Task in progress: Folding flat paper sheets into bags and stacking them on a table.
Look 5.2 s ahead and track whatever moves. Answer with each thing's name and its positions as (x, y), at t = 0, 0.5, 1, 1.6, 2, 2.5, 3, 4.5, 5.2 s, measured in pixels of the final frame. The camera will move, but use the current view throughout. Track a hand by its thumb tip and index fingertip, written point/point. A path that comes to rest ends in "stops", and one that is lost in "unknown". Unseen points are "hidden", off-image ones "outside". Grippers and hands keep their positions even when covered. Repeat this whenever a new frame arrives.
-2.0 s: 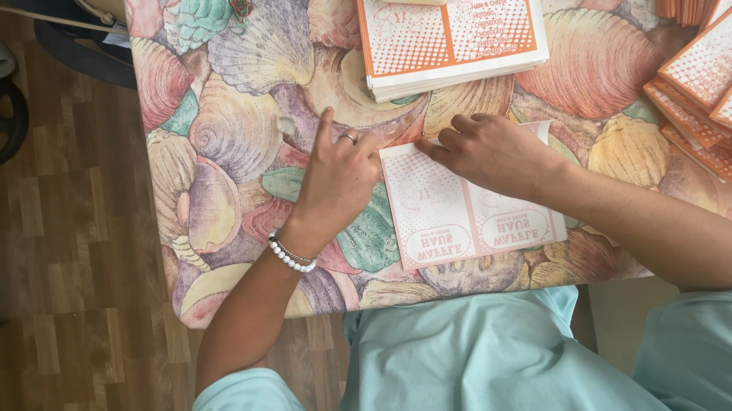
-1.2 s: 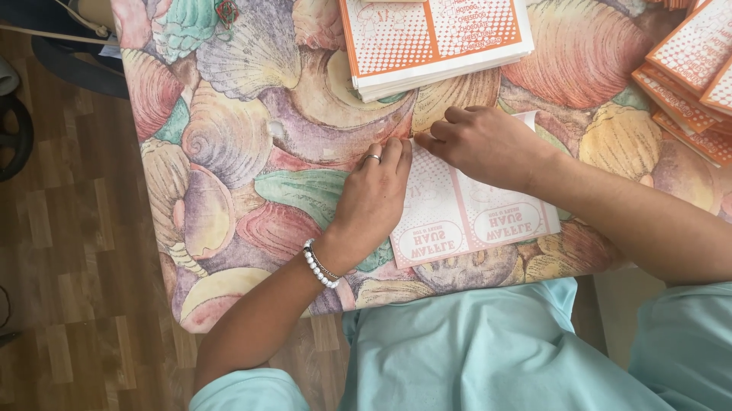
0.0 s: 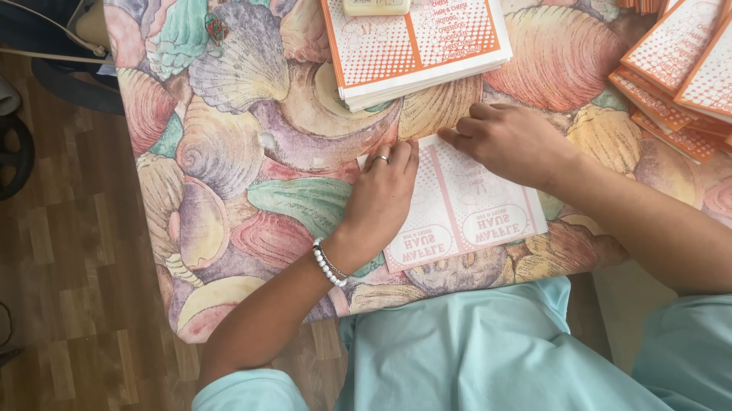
orange and white Waffle Haus paper sheet: (450, 195) (449, 195) (450, 192) (450, 193) (451, 194) (447, 197) (444, 197) (489, 123) (438, 130)
left hand: (399, 172)/(413, 142) (408, 165)/(427, 134) (415, 168)/(427, 135) (420, 165)/(440, 132) (416, 166)/(440, 131) (371, 178)/(388, 152) (372, 174)/(385, 152) (427, 141)/(424, 122) (378, 145)/(381, 147)
right hand: (465, 140)/(454, 137) (463, 139)/(450, 138) (479, 131)/(472, 132) (480, 131)/(479, 130) (526, 120)/(518, 114) (498, 135)/(492, 131) (474, 145)/(471, 139) (581, 55)/(554, 75) (350, 131)/(360, 65)

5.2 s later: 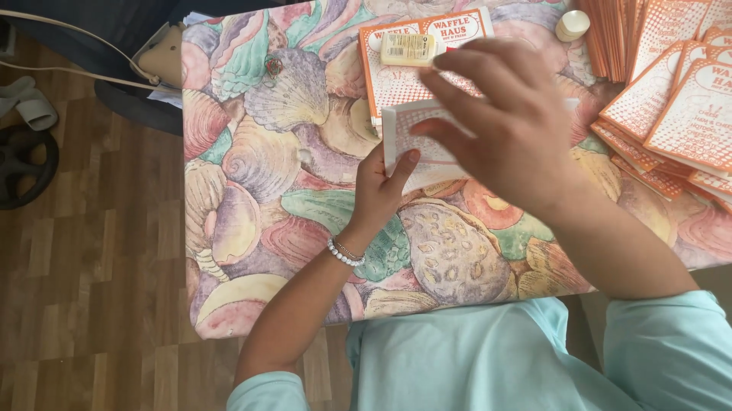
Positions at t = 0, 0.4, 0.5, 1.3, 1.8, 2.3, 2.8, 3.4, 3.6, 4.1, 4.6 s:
orange and white Waffle Haus paper sheet: (463, 146) (473, 170) (473, 186) (454, 214) stops
left hand: (415, 154)/(414, 159) (433, 178)/(425, 186) (403, 170)/(418, 174) (404, 188)/(399, 165) (405, 187)/(400, 161) (406, 188)/(402, 152) (404, 189)/(399, 161) (405, 189)/(400, 155) (404, 191)/(394, 152) (408, 188)/(423, 150) (412, 188)/(422, 153)
right hand: (411, 125)/(427, 77) (404, 99)/(407, 104) (406, 110)/(409, 111) (409, 151)/(406, 145) (410, 152)/(406, 146) (417, 161)/(412, 161) (433, 165)/(426, 164) (429, 161)/(426, 164) (429, 162)/(422, 165) (459, 159)/(453, 163) (491, 157)/(484, 161)

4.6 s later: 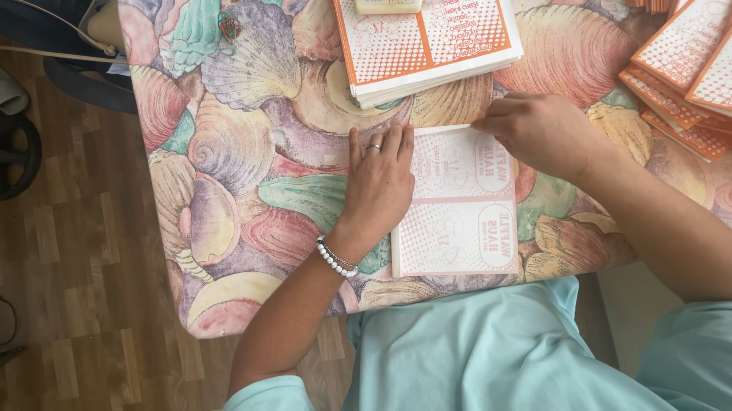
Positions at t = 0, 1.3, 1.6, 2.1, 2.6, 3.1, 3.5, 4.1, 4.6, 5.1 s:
orange and white Waffle Haus paper sheet: (453, 200) (453, 199) (453, 199) (452, 201) (452, 202) (451, 202) (449, 199) (465, 172) (494, 121) (494, 120)
left hand: (399, 170)/(410, 128) (408, 168)/(430, 128) (408, 163)/(431, 130) (405, 164)/(429, 128) (394, 158)/(409, 134) (403, 152)/(416, 132) (414, 150)/(413, 125) (425, 132)/(407, 111) (422, 131)/(426, 121) (415, 129)/(425, 121)
right hand: (492, 126)/(484, 131) (490, 139)/(463, 130) (492, 136)/(480, 135) (543, 130)/(521, 123) (473, 143)/(467, 142) (438, 146)/(438, 149) (509, 140)/(501, 138) (490, 162)/(493, 134) (509, 123)/(521, 103) (526, 125)/(531, 97)

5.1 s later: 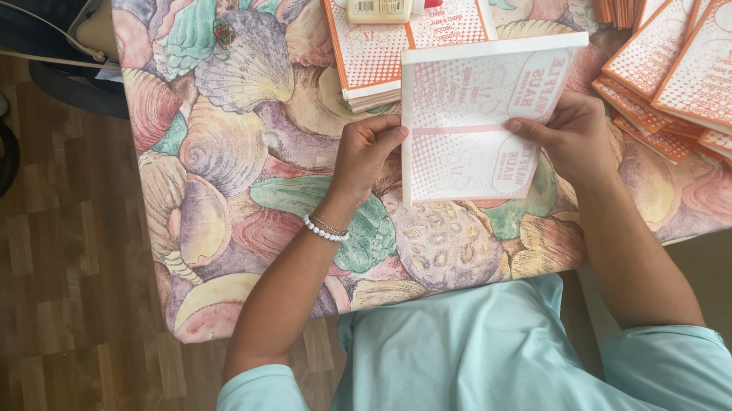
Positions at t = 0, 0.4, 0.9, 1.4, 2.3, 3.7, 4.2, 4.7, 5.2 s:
orange and white Waffle Haus paper sheet: (480, 123) (474, 153) (470, 155) (436, 140) (441, 148) (425, 166) (420, 167) (426, 157) (428, 162)
left hand: (407, 131)/(416, 124) (402, 124)/(410, 116) (401, 126)/(387, 107) (411, 121)/(393, 82) (403, 141)/(388, 117) (395, 144)/(398, 136) (382, 141)/(382, 133) (393, 144)/(383, 130) (393, 146)/(386, 134)
right hand: (510, 128)/(514, 103) (518, 134)/(514, 126) (517, 134)/(512, 129) (429, 153)/(422, 74) (456, 140)/(486, 59) (449, 166)/(462, 148) (458, 163)/(456, 119) (462, 140)/(467, 133) (462, 142)/(475, 136)

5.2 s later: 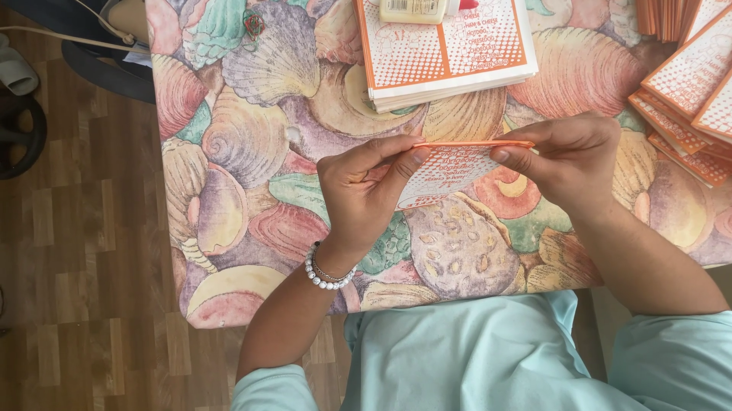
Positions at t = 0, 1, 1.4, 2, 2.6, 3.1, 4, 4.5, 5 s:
orange and white Waffle Haus paper sheet: (455, 169) (466, 184) (452, 158) (438, 129) (527, 114) (467, 174) stops
left hand: (422, 151)/(415, 139) (423, 154)/(421, 147) (405, 123)/(404, 122) (380, 114)/(383, 118) (381, 110)/(382, 104) (435, 199)/(452, 163) (427, 206)/(451, 161) (429, 208)/(456, 158) (433, 203)/(456, 157)
right hand: (491, 150)/(505, 145) (519, 136)/(525, 120) (428, 172)/(449, 144) (410, 153)/(416, 148) (500, 153)/(492, 168) (451, 210)/(452, 209) (509, 209)/(492, 210) (469, 163)/(456, 144) (527, 142)/(534, 147)

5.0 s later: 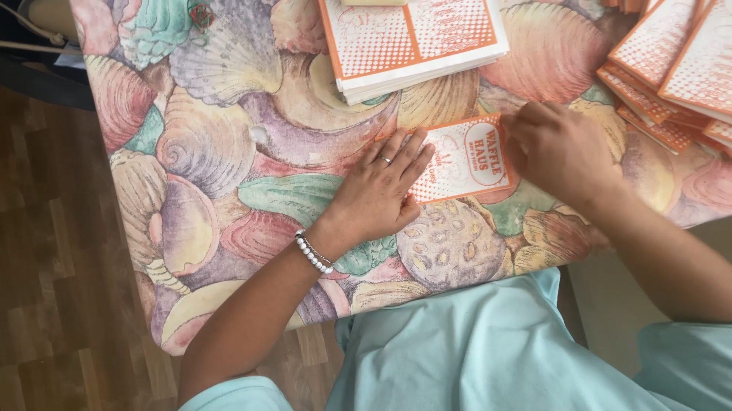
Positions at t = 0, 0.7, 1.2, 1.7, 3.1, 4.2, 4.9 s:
orange and white Waffle Haus paper sheet: (441, 161) (443, 164) (445, 163) (443, 162) (441, 163) (466, 139) outside
left hand: (413, 197)/(432, 147) (407, 201)/(434, 155) (409, 201)/(428, 152) (409, 201)/(426, 151) (412, 202)/(406, 147) (432, 114)/(423, 117) (439, 81)/(426, 50)
right hand: (502, 126)/(509, 131) (481, 200)/(472, 198) (482, 203)/(476, 199) (463, 147)/(440, 123) (437, 163)/(413, 132) (556, 114)/(559, 116) outside

